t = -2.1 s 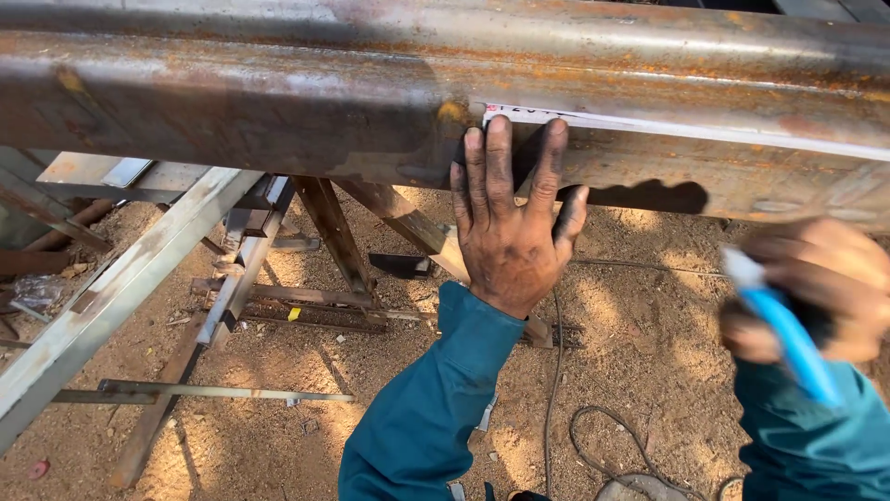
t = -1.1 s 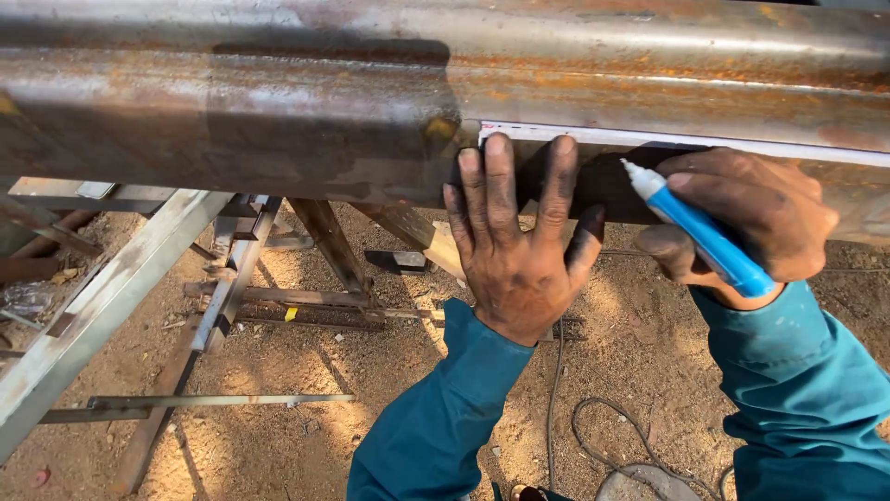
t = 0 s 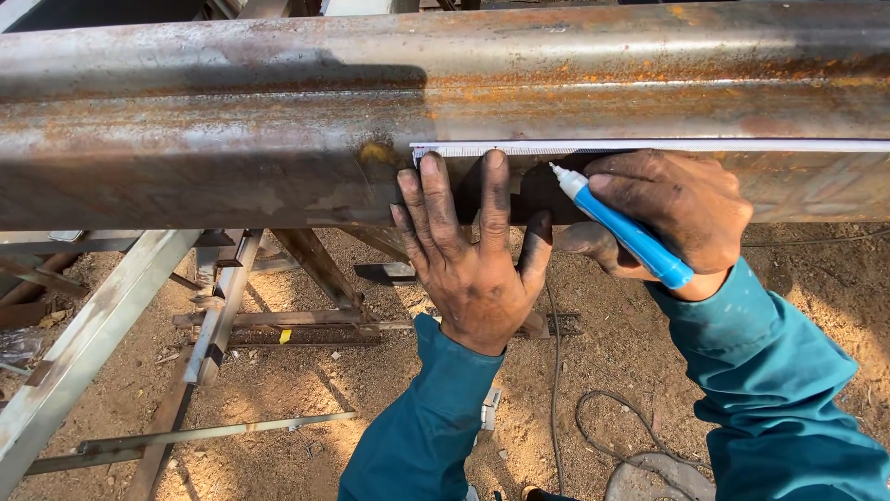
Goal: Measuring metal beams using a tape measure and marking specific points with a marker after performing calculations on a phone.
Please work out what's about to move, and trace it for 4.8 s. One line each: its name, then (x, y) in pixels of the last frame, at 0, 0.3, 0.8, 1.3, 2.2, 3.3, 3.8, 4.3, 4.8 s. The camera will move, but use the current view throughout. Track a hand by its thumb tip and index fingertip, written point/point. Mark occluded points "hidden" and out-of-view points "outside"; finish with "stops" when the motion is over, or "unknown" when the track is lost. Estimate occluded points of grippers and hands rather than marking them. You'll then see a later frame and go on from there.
blue marker pen with white tip: (624, 230) (641, 241) (640, 244) (640, 238) (649, 238) (646, 238) (653, 230) (653, 238) (612, 236)
white measuring tape strip: (656, 145) (657, 148) (646, 150) (609, 149) (612, 146) (611, 148) (615, 148) (638, 151) (654, 152)
left hand: (549, 214)/(498, 168) (543, 212)/(495, 166) (542, 218)/(518, 173) (542, 220)/(515, 175) (550, 221)/(523, 178) (544, 220)/(518, 176) (546, 221)/(517, 176) (539, 224)/(508, 175) (535, 235)/(503, 178)
right hand: (563, 221)/(598, 186) (581, 222)/(615, 196) (579, 231)/(610, 205) (582, 230)/(619, 192) (586, 259)/(635, 195) (577, 250)/(600, 193) (589, 229)/(615, 177) (596, 222)/(620, 188) (579, 257)/(578, 192)

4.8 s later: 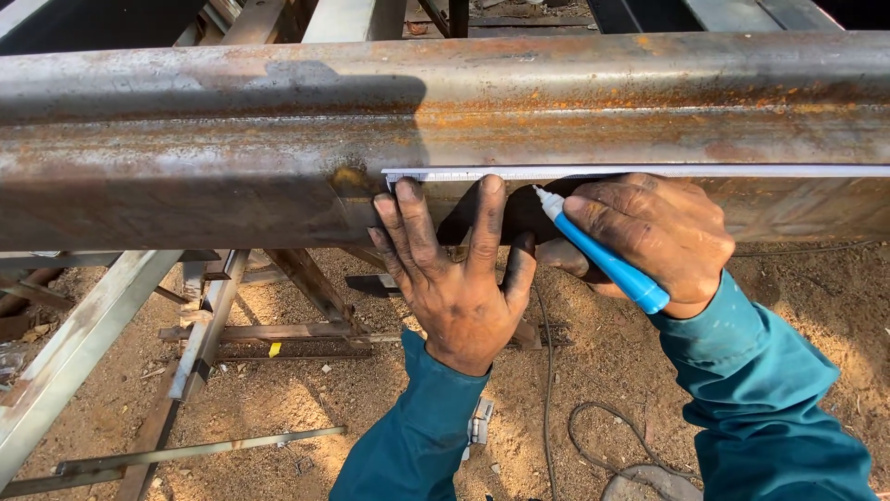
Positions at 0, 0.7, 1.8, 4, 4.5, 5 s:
blue marker pen with white tip: (604, 253) (604, 256) (600, 257) hidden hidden (778, 269)
white measuring tape strip: (644, 170) (636, 173) (617, 174) hidden (629, 220) (612, 196)
left hand: (528, 248)/(496, 193) (525, 249)/(493, 195) (521, 246)/(487, 199) (557, 271)/(531, 234) (565, 279)/(524, 236) (565, 273)/(529, 232)

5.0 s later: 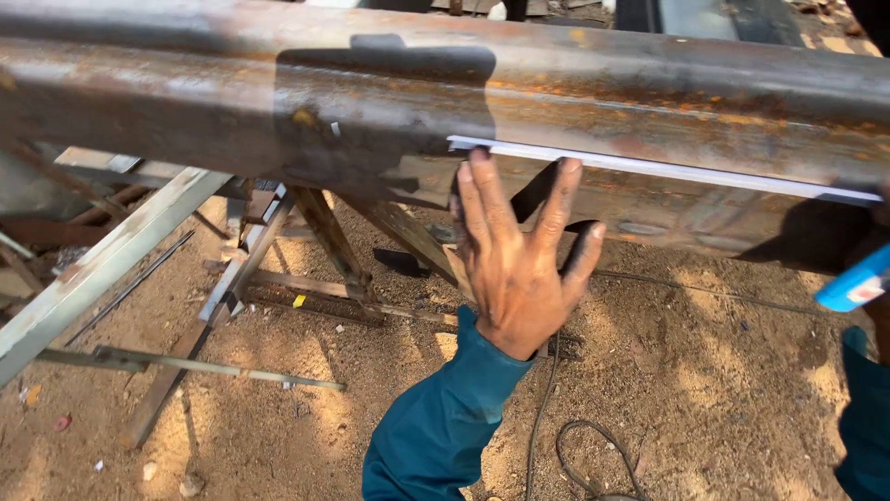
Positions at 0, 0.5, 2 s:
blue marker pen with white tip: (858, 283) outside outside
white measuring tape strip: (670, 171) (794, 160) (629, 154)
left hand: (599, 224)/(566, 170) (540, 208)/(485, 143) (445, 161)/(409, 100)
right hand: (887, 189)/(864, 186) outside outside

